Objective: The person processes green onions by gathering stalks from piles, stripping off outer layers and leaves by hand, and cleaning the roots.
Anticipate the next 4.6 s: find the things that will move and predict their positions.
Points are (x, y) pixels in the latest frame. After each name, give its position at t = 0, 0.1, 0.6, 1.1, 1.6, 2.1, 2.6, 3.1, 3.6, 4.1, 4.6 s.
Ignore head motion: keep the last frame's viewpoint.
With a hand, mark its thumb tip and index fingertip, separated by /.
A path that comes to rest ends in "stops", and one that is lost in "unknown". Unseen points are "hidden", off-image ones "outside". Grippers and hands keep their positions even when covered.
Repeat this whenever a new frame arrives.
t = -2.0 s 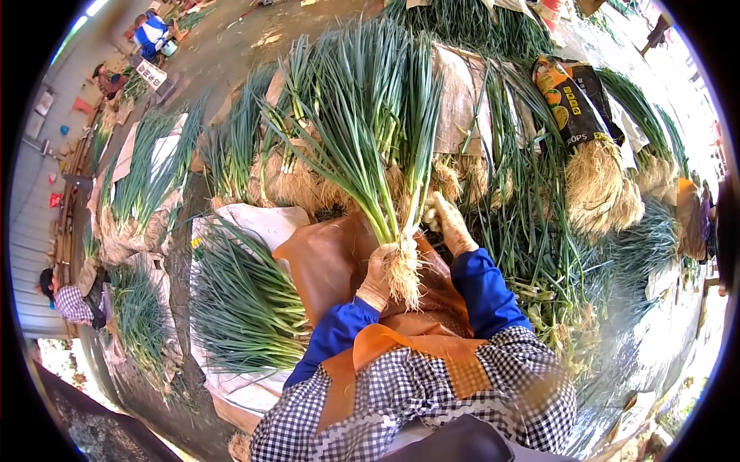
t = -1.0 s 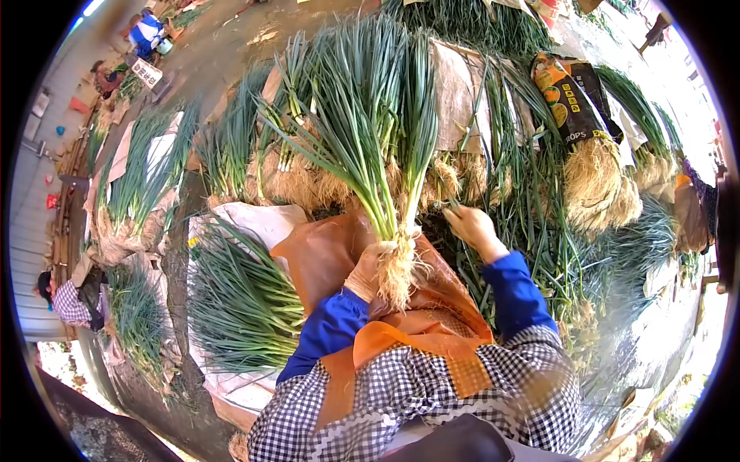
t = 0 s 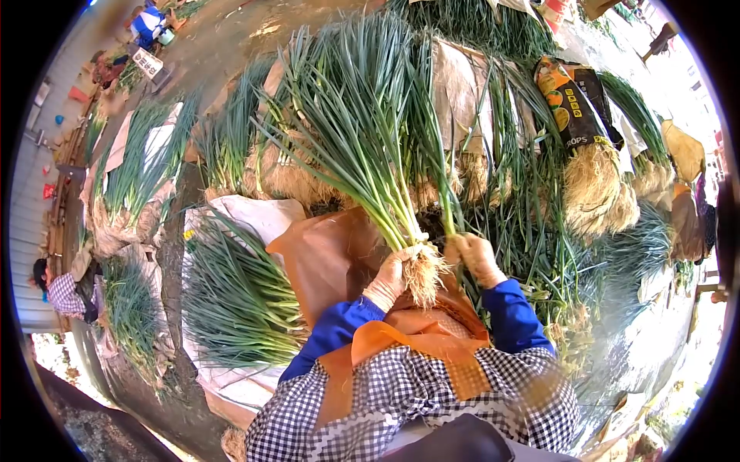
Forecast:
large bunch of green onions: (372, 179) (379, 183) (375, 183) (377, 171) (369, 180) (374, 183) (336, 173) (335, 177) (365, 183) (376, 186) (369, 179)
left hand: (417, 248)/(426, 238) (412, 249)/(422, 241) (416, 253)/(424, 247) (391, 240)/(410, 236) (393, 246)/(407, 242) (399, 252)/(417, 250) (379, 255)/(386, 234) (378, 240)/(386, 227) (419, 245)/(428, 235) (429, 252)/(429, 234) (419, 254)/(429, 243)
right hand: (457, 241)/(457, 249) (434, 247)/(435, 250) (414, 206)/(423, 210) (462, 232)/(457, 236) (408, 226)/(410, 215) (450, 228)/(451, 238) (474, 242)/(483, 242) (420, 202)/(429, 204) (436, 261)/(437, 258) (430, 204)/(442, 215) (442, 205)/(435, 206)

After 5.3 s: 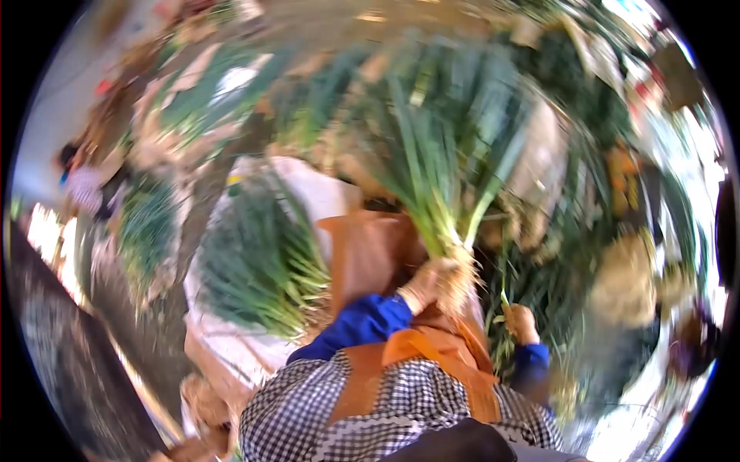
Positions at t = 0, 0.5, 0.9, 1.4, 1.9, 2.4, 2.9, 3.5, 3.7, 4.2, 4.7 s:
large bunch of green onions: (437, 191) (432, 202) (434, 199) (421, 199) (428, 195) (420, 177) (407, 174) (429, 194) (424, 198) (429, 198) (429, 192)
left hand: (455, 264)/(466, 259) (449, 271)/(463, 268) (440, 258)/(455, 256) (429, 269)/(447, 264) (442, 265)/(452, 258) (417, 262)/(441, 236) (417, 258)/(436, 232) (450, 273)/(463, 267) (453, 273)/(462, 267) (452, 272)/(461, 264) (437, 269)/(457, 260)
right hand: (503, 309)/(506, 316) (482, 212)/(480, 223) (513, 291)/(510, 303) (476, 218)/(480, 230) (493, 226)/(486, 229) (453, 209)/(461, 212) (489, 258)/(494, 258) (474, 249)/(466, 244) (470, 236)/(467, 232) (477, 226)/(475, 230) (488, 232)/(481, 243)

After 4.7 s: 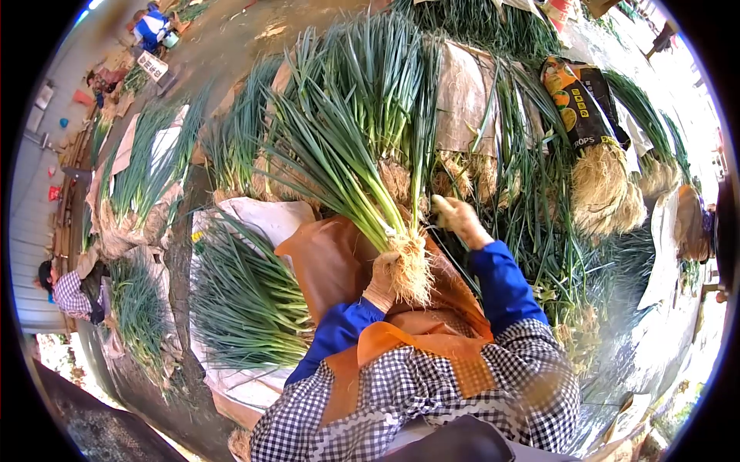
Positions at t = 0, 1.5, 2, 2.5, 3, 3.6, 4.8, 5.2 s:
large bunch of green onions: (361, 185) (357, 192) (349, 190) (360, 188) (361, 190) (362, 186) (326, 220) (249, 234)
left hand: (396, 256)/(414, 239) (387, 251)/(404, 241) (387, 250)/(404, 239) (382, 250)/(400, 236) (384, 246)/(398, 236) (389, 244)/(400, 236) (341, 286)/(362, 262) (243, 291)/(255, 266)
right hand: (436, 200)/(434, 212) (445, 259)/(456, 260) (406, 197)/(407, 201) (455, 240)/(459, 239) (426, 274)/(429, 269) (441, 283)/(453, 281) (371, 239)/(362, 234) (475, 254)/(461, 273)

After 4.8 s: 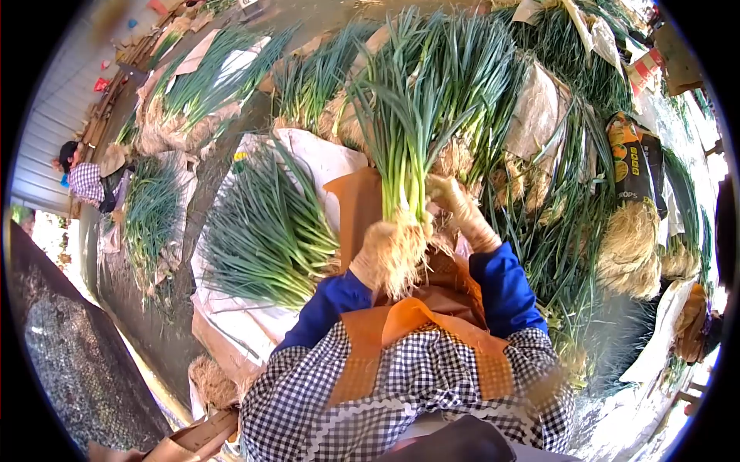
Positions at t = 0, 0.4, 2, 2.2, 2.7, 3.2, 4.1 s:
large bunch of green onions: (405, 162) (335, 141) (280, 260) hidden hidden hidden hidden
small bunch of green onions: hidden hidden (489, 156) (491, 156) (498, 168) (498, 163) (501, 177)
left hand: (398, 227)/(424, 213) (303, 194)/(323, 176) (312, 278)/(302, 265) (299, 233)/(282, 222) (481, 205)/(490, 204) (487, 219)/(486, 201) (489, 226)/(491, 217)
right hand: (440, 194)/(428, 190) (531, 238)/(512, 253) (509, 194)/(503, 198) (475, 183)/(490, 194) (517, 207)/(509, 218) (500, 179)/(497, 188) (521, 213)/(510, 212)

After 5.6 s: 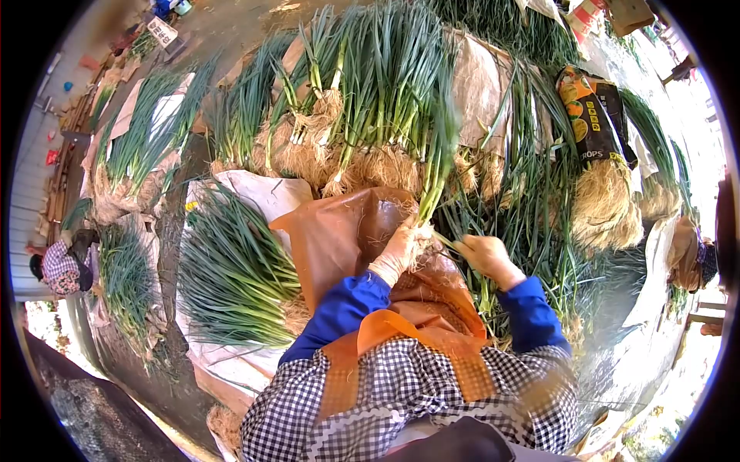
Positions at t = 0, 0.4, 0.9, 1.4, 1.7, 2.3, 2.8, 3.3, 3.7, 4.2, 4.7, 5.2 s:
small bunch of green onions: (435, 176) (432, 172) (432, 176) (437, 178) (436, 177) (432, 173) (422, 172) (421, 167) (420, 163) (419, 161) (429, 165) (423, 162)
left hand: (427, 227)/(429, 213) (423, 224)/(423, 211) (428, 232)/(423, 214) (429, 226)/(425, 211) (427, 228)/(422, 213) (406, 209)/(417, 200) (419, 220)/(423, 217) (412, 217)/(418, 214) (405, 213)/(417, 210) (395, 208)/(406, 209) (412, 216)/(419, 216) (408, 210)/(418, 213)
right hand: (456, 246)/(469, 250) (484, 231)/(491, 234) (507, 245)/(501, 257) (517, 233)/(522, 227) (442, 254)/(447, 251) (445, 201)/(441, 199) (448, 197)/(446, 202) (413, 194)/(430, 182) (410, 186)/(415, 189) (452, 195)/(447, 205) (421, 196)/(419, 204) (459, 265)/(460, 262)

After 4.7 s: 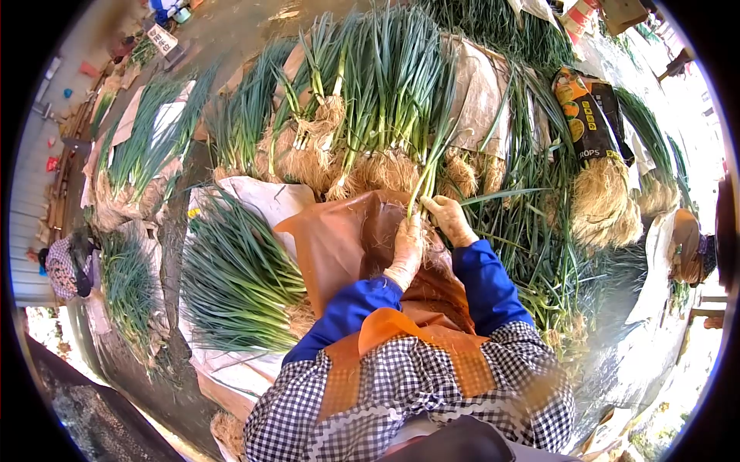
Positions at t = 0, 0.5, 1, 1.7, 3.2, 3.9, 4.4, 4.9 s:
small bunch of green onions: (430, 167) (425, 165) (418, 164) (411, 172) (401, 149) (379, 179) stops
left hand: (415, 218)/(421, 218) (411, 212)/(421, 214) (400, 215)/(411, 214) (409, 227)/(414, 223) (393, 202)/(402, 203) (445, 240)/(445, 231) (438, 231)/(437, 226) (446, 232)/(435, 218)
right hand: (423, 198)/(421, 206) (462, 265)/(463, 262) (413, 212)/(414, 207) (405, 230)/(415, 232) (431, 169)/(430, 171) (454, 206)/(448, 211) (498, 249)/(494, 258) (441, 196)/(453, 197)

